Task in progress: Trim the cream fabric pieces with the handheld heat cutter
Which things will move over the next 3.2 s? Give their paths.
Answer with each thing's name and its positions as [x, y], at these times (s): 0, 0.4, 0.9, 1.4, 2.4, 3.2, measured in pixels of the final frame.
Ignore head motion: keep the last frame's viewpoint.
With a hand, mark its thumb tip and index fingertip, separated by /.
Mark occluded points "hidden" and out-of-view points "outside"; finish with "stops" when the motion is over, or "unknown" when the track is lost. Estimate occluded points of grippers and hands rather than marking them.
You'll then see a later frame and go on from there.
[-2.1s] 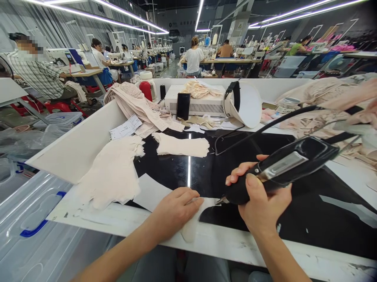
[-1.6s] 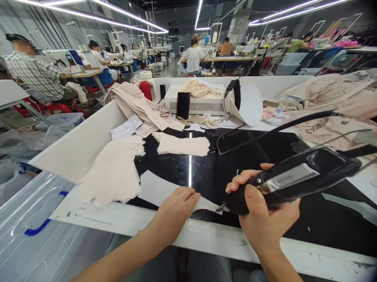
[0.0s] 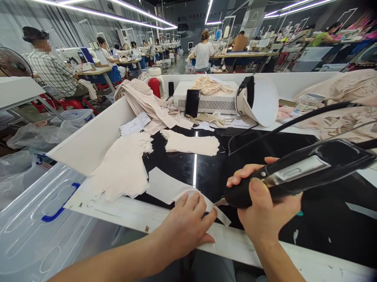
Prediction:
black handheld heat cutter: [297, 172] [292, 171] [277, 163] [285, 176] [270, 164] [269, 163]
left hand: [214, 243]/[214, 208] [214, 244]/[215, 209] [214, 243]/[216, 209] [209, 228]/[206, 209] [208, 231]/[206, 210] [205, 232]/[204, 212]
right hand: [246, 171]/[266, 161] [243, 170]/[263, 162] [234, 164]/[253, 158] [234, 175]/[254, 166] [228, 167]/[247, 157] [228, 167]/[245, 157]

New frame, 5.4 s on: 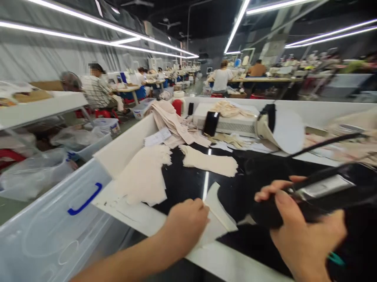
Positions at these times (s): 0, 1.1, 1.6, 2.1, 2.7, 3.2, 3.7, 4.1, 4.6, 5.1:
black handheld heat cutter: [315, 194] [336, 210] [341, 213] [341, 213] [343, 213] [344, 213] [341, 204] [319, 197] [309, 190] [311, 198]
left hand: [205, 218]/[203, 217] [222, 230]/[226, 234] [227, 235]/[231, 231] [226, 234]/[231, 231] [225, 234]/[233, 232] [224, 235]/[233, 231] [221, 232]/[233, 230] [221, 233]/[234, 231] [222, 234]/[234, 232] [229, 253]/[235, 239]
right hand: [274, 186]/[294, 183] [274, 198]/[295, 193] [275, 200]/[295, 194] [278, 200]/[296, 194] [277, 199]/[297, 195] [277, 199]/[297, 195] [278, 192]/[299, 189] [265, 189]/[288, 185] [261, 182]/[281, 179] [259, 189]/[277, 185]

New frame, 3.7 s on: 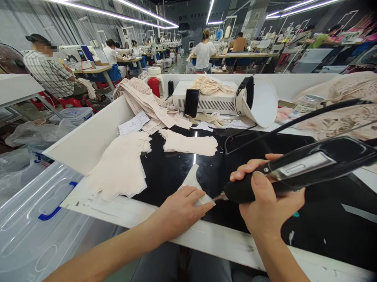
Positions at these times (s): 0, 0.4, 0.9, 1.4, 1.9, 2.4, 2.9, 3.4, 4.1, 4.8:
black handheld heat cutter: [299, 168] [282, 164] [274, 159] [275, 166] [279, 172] [280, 171] [272, 164] [262, 160] [267, 166] [268, 166]
cream fabric piece: [193, 191] [194, 192] [194, 192] [195, 199] [194, 216] [194, 219] [194, 220] [195, 219] [194, 222] [196, 223]
left hand: [201, 207]/[212, 203] [201, 208]/[212, 204] [202, 209]/[212, 204] [208, 224]/[213, 210] [199, 207]/[200, 206] [197, 207]/[200, 204] [196, 207]/[200, 204] [196, 207]/[201, 203] [189, 194]/[196, 196] [192, 210]/[195, 199]
right hand: [248, 165]/[266, 160] [237, 164]/[256, 157] [233, 158]/[251, 152] [231, 165]/[247, 158] [232, 170]/[250, 162] [232, 170]/[250, 163] [226, 163]/[246, 157] [221, 160]/[240, 154] [223, 165]/[243, 159] [224, 166]/[244, 158]

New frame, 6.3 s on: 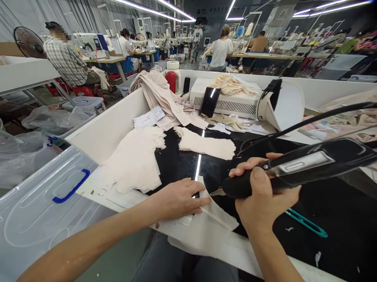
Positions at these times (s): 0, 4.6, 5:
black handheld heat cutter: [299, 166] outside outside
cream fabric piece: [206, 224] [189, 231] [187, 232]
teal thread snips: [300, 220] hidden [227, 233]
left hand: [202, 209]/[207, 201] [222, 226]/[209, 225] [216, 230]/[211, 229]

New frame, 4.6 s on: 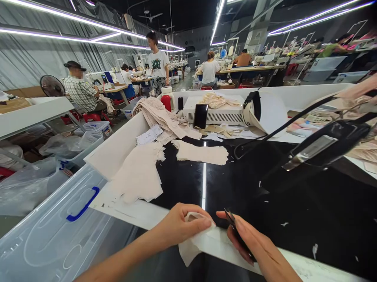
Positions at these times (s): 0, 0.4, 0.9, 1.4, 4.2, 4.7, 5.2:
cream fabric piece: [192, 235] [190, 237] [190, 235] [190, 235] [200, 224] [199, 220] [197, 160]
teal thread snips: hidden [226, 233] [218, 234] [216, 233] [285, 204] stops
left hand: [219, 225]/[211, 230] [216, 231]/[214, 233] [215, 237]/[215, 240] [211, 235]/[213, 242] [197, 191]/[190, 202] [189, 188]/[184, 198] [185, 148]/[180, 157]

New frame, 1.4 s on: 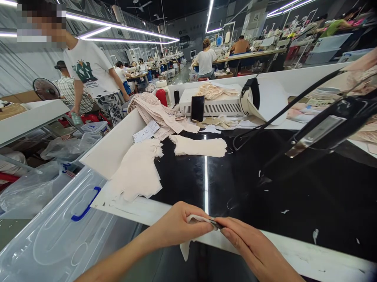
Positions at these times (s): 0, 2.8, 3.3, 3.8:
cream fabric piece: [192, 229] [201, 217] [200, 214] [196, 154]
teal thread snips: [217, 226] [286, 192] stops
left hand: [213, 227]/[215, 234] [196, 186]/[190, 197] [188, 183]/[185, 193] [182, 143]/[179, 152]

